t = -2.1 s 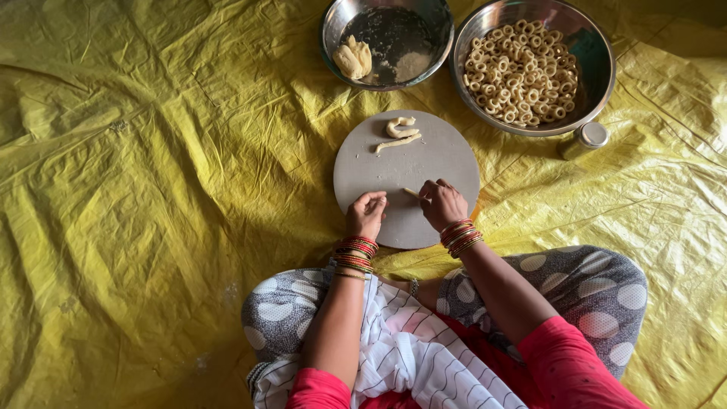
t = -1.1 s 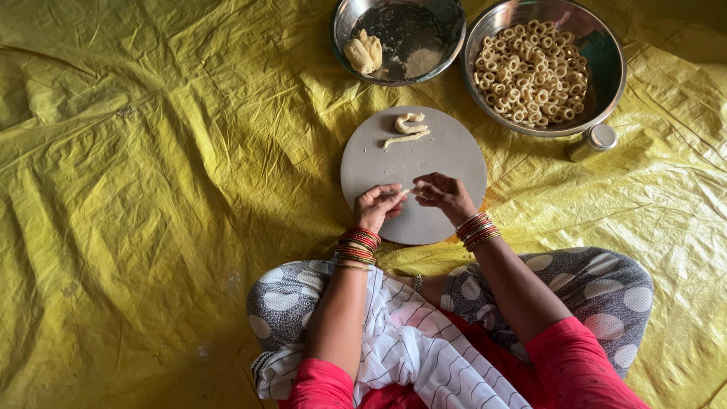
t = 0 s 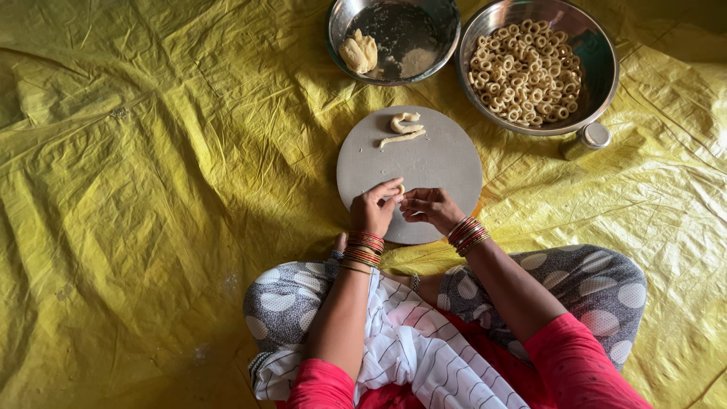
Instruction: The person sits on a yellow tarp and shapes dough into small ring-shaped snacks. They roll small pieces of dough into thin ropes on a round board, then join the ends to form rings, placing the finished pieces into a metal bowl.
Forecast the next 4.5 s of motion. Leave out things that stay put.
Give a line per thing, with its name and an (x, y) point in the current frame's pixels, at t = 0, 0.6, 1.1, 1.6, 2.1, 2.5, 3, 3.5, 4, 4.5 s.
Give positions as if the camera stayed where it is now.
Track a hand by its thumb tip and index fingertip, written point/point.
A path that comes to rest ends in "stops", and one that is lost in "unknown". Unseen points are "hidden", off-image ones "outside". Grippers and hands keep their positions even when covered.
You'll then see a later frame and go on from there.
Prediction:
right hand: (406, 201)/(400, 203) (409, 202)/(403, 205) (409, 196)/(406, 181) (411, 199)/(403, 191) (411, 197)/(408, 192) (412, 198)/(408, 189) (413, 195)/(408, 191) (414, 192)/(410, 189) (411, 200)/(409, 193) (435, 186)/(430, 166)

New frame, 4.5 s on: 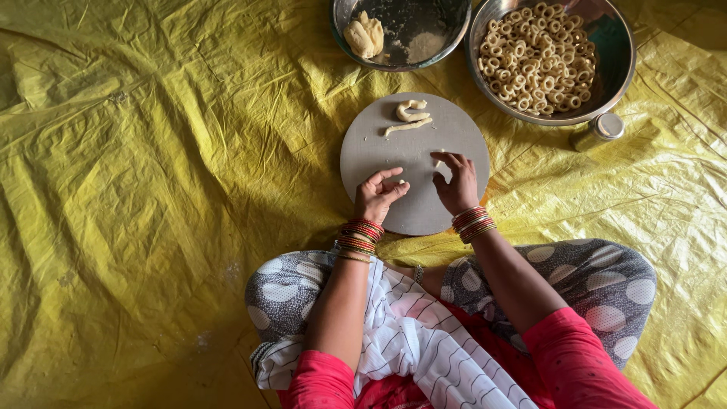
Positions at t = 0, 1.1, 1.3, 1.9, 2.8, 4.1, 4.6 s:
long dough rope: (408, 126) (408, 126) (408, 126) (408, 126) (408, 126) (416, 139) (435, 170)
left hand: (404, 187)/(400, 173) (394, 179)/(395, 164) (398, 179)/(396, 165) (402, 180)/(391, 165) (400, 186)/(390, 170) (379, 175)/(372, 160) (382, 175)/(379, 164)
right hand: (438, 176)/(433, 155) (417, 182)/(411, 179) (420, 178)/(412, 173) (418, 183)/(412, 178) (487, 139)/(489, 127) (430, 140)/(420, 134) (456, 168)/(440, 162)

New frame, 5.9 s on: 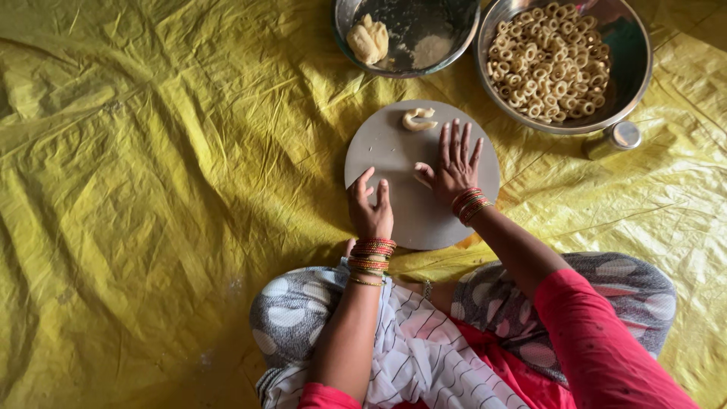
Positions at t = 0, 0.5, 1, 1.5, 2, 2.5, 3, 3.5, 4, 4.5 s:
long dough rope: hidden hidden hidden hidden (423, 175) (434, 158) (415, 175) (456, 171) (430, 170) (444, 194)
left hand: (384, 182)/(370, 168) (382, 179)/(362, 165) (378, 180)/(358, 167) (384, 180)/(363, 169) (293, 207)/(285, 168) (363, 180)/(348, 163) (343, 173)/(330, 161) (344, 174)/(332, 164) (340, 172)/(327, 165) (351, 178)/(340, 172)
right hand: (413, 170)/(444, 128) (415, 166)/(445, 126) (423, 164)/(455, 126) (410, 210)/(420, 170) (420, 173)/(461, 146) (437, 153)/(478, 129) (424, 177)/(437, 149) (462, 192)/(478, 174) (437, 161)/(441, 164) (457, 170)/(479, 149)

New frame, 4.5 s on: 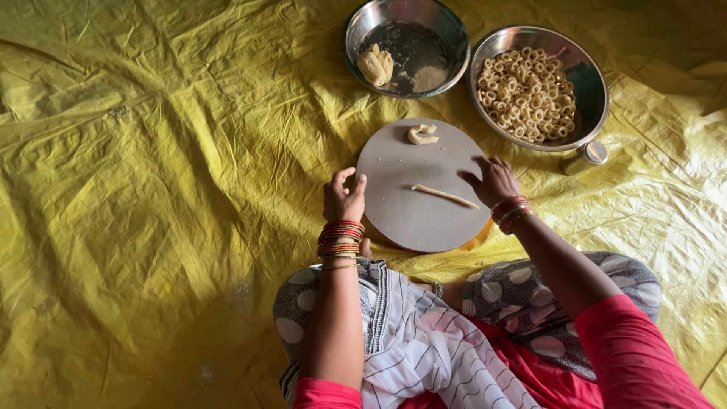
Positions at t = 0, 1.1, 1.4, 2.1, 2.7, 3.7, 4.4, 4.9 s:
long dough rope: (444, 195) (453, 201) (438, 219) (452, 204) (447, 205) (428, 170) (439, 190) (440, 178)
right hand: (457, 173)/(474, 156) (397, 161)/(433, 132) (377, 213)/(398, 171) (390, 175)/(420, 143) (384, 184)/(415, 150) (417, 142)/(453, 116) (401, 198)/(430, 166) (404, 175)/(436, 147)

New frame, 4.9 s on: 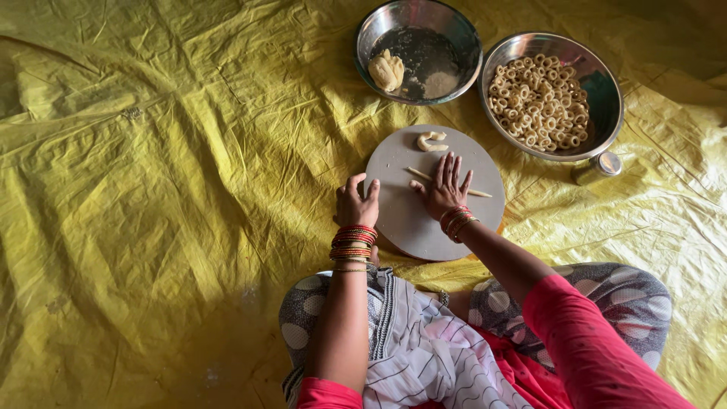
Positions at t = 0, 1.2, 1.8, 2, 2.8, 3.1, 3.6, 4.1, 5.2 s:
long dough rope: (449, 185) (429, 214) (427, 215) (446, 201) (444, 205) (438, 217) (448, 203) (453, 189) (443, 212)
left hand: (376, 180)/(361, 175) (381, 185)/(366, 181) (379, 183)/(366, 183) (377, 183)/(364, 185) (377, 183)/(366, 186) (377, 184)/(367, 188) (380, 185)/(370, 188) stops
right hand: (412, 182)/(444, 154) (416, 200)/(443, 160) (413, 204)/(436, 164) (439, 162)/(467, 131) (446, 183)/(472, 150) (438, 215)/(457, 170) (457, 195)/(480, 161) (467, 169)/(495, 141) (447, 231)/(470, 196)

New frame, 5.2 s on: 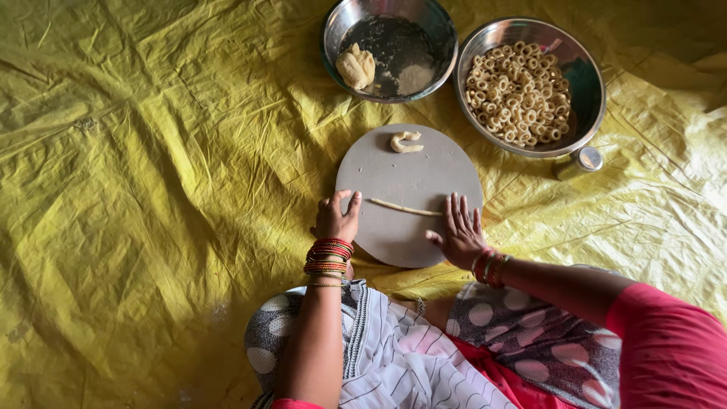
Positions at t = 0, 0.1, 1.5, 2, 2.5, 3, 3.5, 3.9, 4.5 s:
long dough rope: (423, 212) (423, 206) (428, 204) (418, 228) (412, 234) (415, 210) (421, 213) (414, 224) (411, 224)
left hand: (359, 193)/(348, 195) (360, 194)/(349, 195) (362, 193)/(350, 193) (349, 183)/(333, 181) (346, 180)/(333, 176) (345, 178)/(335, 176) (341, 176)/(333, 175) (337, 175)/(330, 172) (332, 175)/(323, 171)
right hand: (427, 232)/(450, 195) (428, 218)/(453, 182) (437, 238)/(461, 205) (404, 182)/(434, 145) (383, 222)/(402, 175) (390, 165)/(423, 133) (369, 185)/(402, 147) (373, 220)/(398, 179) (368, 220)/(396, 178)

